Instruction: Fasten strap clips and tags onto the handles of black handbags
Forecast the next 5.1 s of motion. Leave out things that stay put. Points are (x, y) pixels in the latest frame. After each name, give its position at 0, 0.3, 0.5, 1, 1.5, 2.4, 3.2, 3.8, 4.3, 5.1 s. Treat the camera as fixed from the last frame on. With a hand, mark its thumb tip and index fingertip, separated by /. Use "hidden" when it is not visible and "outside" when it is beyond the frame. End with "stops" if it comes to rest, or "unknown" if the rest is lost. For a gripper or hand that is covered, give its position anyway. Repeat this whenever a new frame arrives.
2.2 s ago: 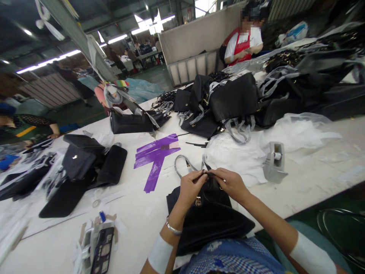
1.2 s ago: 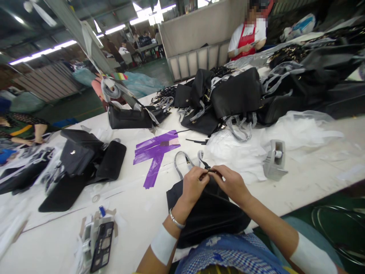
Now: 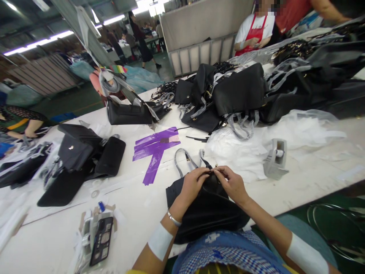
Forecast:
black handbag with gold clasp: (205, 207) (205, 207) (205, 207) (204, 206) (203, 207) (202, 206) (207, 200) (207, 204) (213, 208) (216, 207)
small white wrapping strip: hidden hidden hidden hidden hidden hidden hidden (229, 188) (236, 203) (235, 211)
left hand: (207, 175)/(211, 171) (209, 178)/(216, 171) (208, 176)/(214, 171) (209, 172)/(205, 176) (207, 178)/(200, 170) (211, 196)/(207, 191) (212, 189)/(206, 189) (222, 187)/(219, 187) (231, 198)/(222, 196) (238, 205)/(235, 209)
right hand: (216, 172)/(214, 171) (217, 172)/(214, 171) (217, 173)/(215, 171) (216, 174)/(215, 173) (209, 168)/(207, 171) (213, 179)/(212, 187) (236, 197)/(232, 191) (230, 196)/(228, 192) (226, 183)/(225, 187) (233, 180)/(231, 184)

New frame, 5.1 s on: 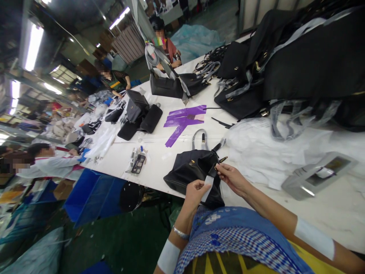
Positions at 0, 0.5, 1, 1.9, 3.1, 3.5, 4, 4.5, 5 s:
small white wrapping strip: (208, 187) (208, 185) (209, 186) (210, 184) (213, 172) (213, 174) (211, 169) (207, 164) (208, 164)
left hand: (211, 184)/(209, 187) (211, 181)/(212, 180) (213, 177)/(213, 177) (215, 174)/(215, 174) (217, 154)/(217, 161) (216, 158)/(215, 163) (214, 164)/(211, 161) (207, 163)/(209, 163) (205, 164)/(206, 161)
right hand: (217, 166)/(216, 169) (215, 169)/(214, 171) (215, 166)/(211, 167) (217, 159)/(213, 161) (214, 163)/(218, 169) (214, 162)/(214, 166) (213, 159)/(213, 162) (211, 159)/(211, 162) (209, 162)/(210, 163)

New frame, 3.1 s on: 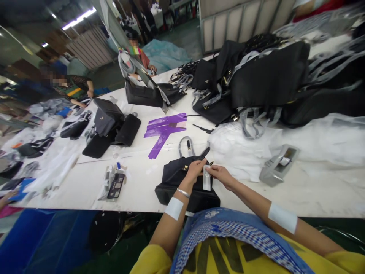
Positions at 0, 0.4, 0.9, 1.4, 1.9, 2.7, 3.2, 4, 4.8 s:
small white wrapping strip: (206, 178) (206, 180) (203, 175) (199, 171) (200, 170) (203, 171) (203, 170) (203, 172) (201, 177)
left hand: (207, 160)/(207, 166) (207, 163)/(206, 168) (205, 169)/(202, 167) (199, 170)/(201, 169) (197, 171)/(198, 168) (203, 173)/(202, 173) (204, 173)/(202, 171) (203, 172)/(202, 170) (204, 177)/(203, 170)
right hand: (206, 169)/(209, 174) (205, 168)/(205, 172) (204, 165)/(203, 167) (201, 165)/(202, 168) (201, 168)/(201, 169) (213, 171)/(210, 169) (283, 173)/(282, 175) (245, 178)/(247, 180) (202, 171)/(206, 177)

